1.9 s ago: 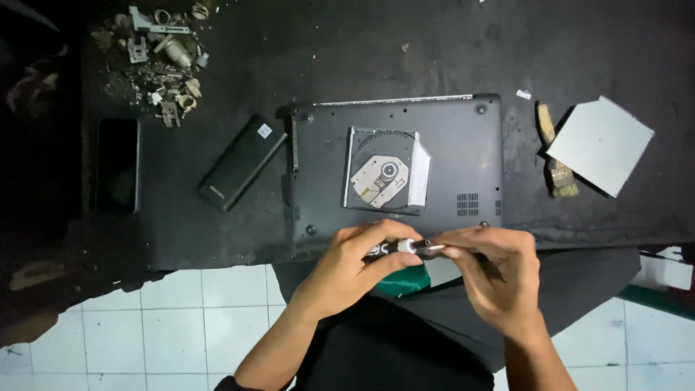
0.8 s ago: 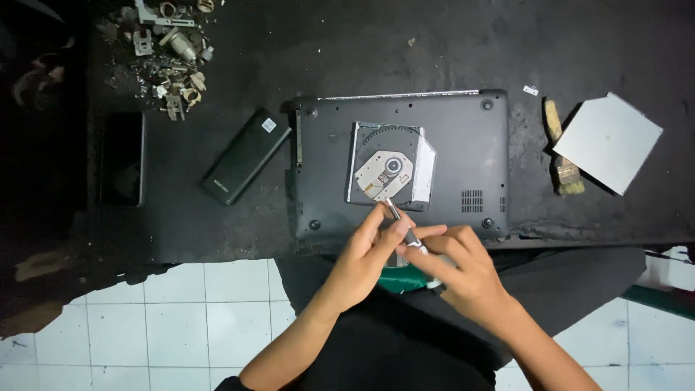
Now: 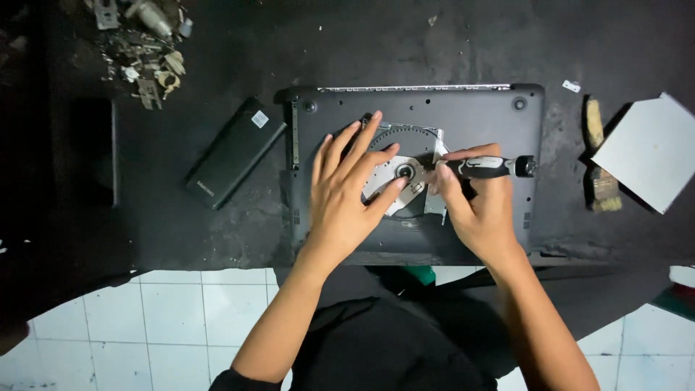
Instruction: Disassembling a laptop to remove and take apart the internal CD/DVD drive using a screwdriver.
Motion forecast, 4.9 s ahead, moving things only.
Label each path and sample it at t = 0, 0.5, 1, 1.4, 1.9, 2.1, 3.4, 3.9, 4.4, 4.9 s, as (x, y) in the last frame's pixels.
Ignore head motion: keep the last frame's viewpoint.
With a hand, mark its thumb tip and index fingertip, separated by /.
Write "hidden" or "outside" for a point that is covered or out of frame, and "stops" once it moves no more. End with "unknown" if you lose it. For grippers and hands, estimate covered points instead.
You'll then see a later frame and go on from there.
black and white screwdriver: (481, 167) (472, 172) (470, 178) (483, 168) (471, 174) (471, 176) (470, 174) (471, 175) (474, 170) (465, 177)
left hand: (404, 180)/(397, 154) (397, 174)/(394, 156) (396, 174)/(393, 157) (399, 171)/(396, 154) (394, 171)/(394, 157) (393, 171)/(394, 158) (394, 173)/(393, 156) stops
right hand: (442, 166)/(446, 158) (435, 170)/(444, 160) (435, 174)/(442, 166) (442, 166)/(452, 160) (434, 172)/(441, 164) (435, 174)/(442, 166) (433, 174)/(440, 164) (436, 172)/(440, 164) (437, 170)/(441, 164) (431, 176)/(434, 169)

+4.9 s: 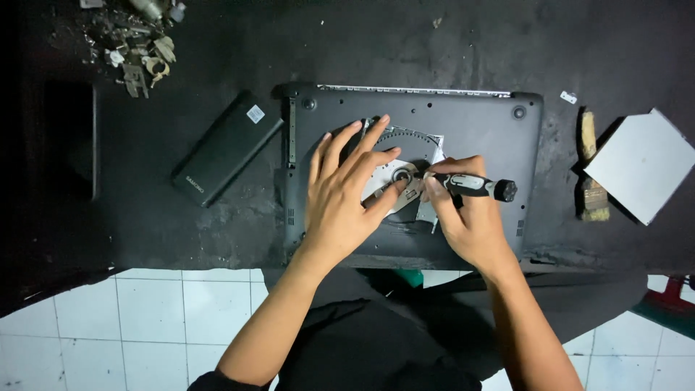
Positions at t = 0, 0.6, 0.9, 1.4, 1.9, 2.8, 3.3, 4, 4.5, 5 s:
left hand: (399, 181)/(395, 161) (394, 183)/(397, 160) (382, 169)/(400, 153) (384, 172)/(400, 157) (383, 171)/(400, 156) (392, 176)/(400, 157) (400, 186)/(399, 157) stops

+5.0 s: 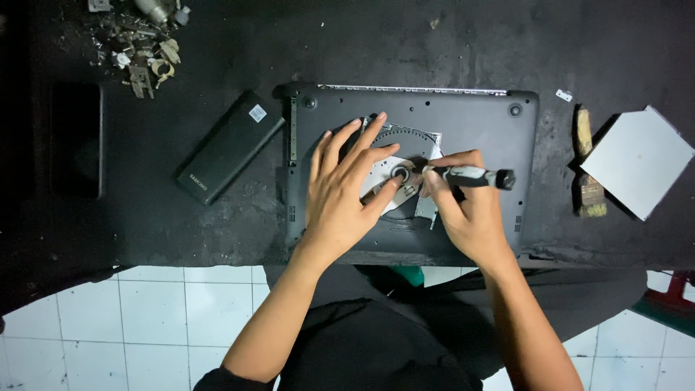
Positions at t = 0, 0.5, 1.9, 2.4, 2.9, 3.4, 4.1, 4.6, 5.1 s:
black and white screwdriver: (467, 175) (463, 177) (468, 173) (462, 178) (464, 179) (494, 174) (520, 163) (500, 196) (499, 196)
opened CD/DVD drive: (397, 175) (398, 175) (398, 173) (395, 174) (396, 175) (396, 175) (398, 190) (431, 177) (430, 169)
left hand: (397, 181)/(398, 152) (397, 181)/(398, 152) (400, 184)/(397, 149) (399, 181)/(397, 154) (399, 180)/(397, 154) (401, 182)/(387, 156) (380, 234)/(375, 164) (426, 222)/(418, 158) (426, 223)/(418, 148)
right hand: (429, 174)/(430, 164) (428, 175)/(431, 166) (431, 171)/(432, 161) (429, 176)/(427, 167) (430, 176)/(429, 165) (456, 163)/(456, 156) (486, 153)/(491, 144) (466, 188)/(467, 183) (463, 190)/(459, 192)

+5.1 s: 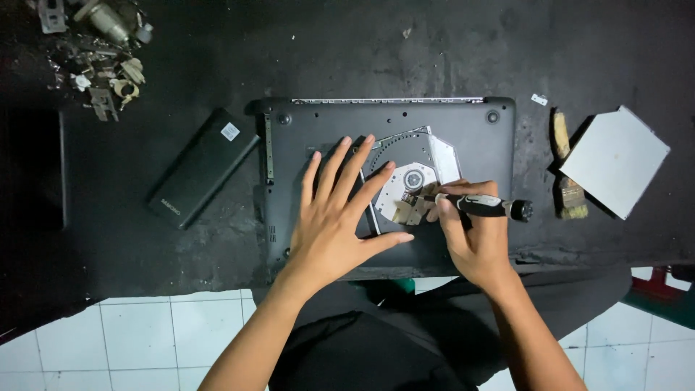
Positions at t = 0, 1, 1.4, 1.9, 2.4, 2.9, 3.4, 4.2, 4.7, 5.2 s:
black and white screwdriver: (481, 205) (470, 208) (476, 209) (481, 207) (473, 210) (469, 212) (470, 211) (472, 209) (470, 207) (466, 211)

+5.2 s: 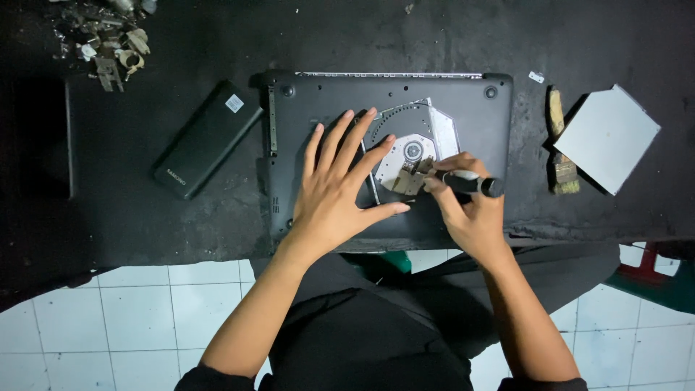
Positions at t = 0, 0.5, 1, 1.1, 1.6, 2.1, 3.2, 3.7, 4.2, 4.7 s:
black and white screwdriver: (462, 181) (450, 188) (447, 184) (458, 181) (470, 174) (451, 193) (464, 183) (460, 197) (467, 189) (461, 192)
right hand: (433, 179)/(440, 169) (421, 190)/(423, 186) (418, 189)/(422, 182) (426, 180)/(431, 170) (439, 173)/(441, 164) (421, 192)/(421, 188) (434, 177)/(432, 171) (430, 193)/(424, 189) (437, 187)/(434, 182) (430, 188)/(428, 183)

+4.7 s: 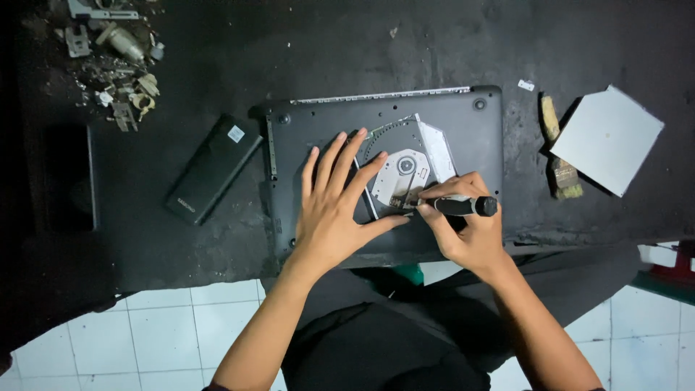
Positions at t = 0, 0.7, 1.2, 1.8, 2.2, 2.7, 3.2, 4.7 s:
right hand: (424, 203)/(422, 197) (419, 208)/(418, 208) (423, 199)/(422, 196) (425, 194)/(425, 188) (428, 193)/(425, 186) (427, 192)/(428, 185) (431, 191)/(432, 184) (431, 191)/(434, 182)

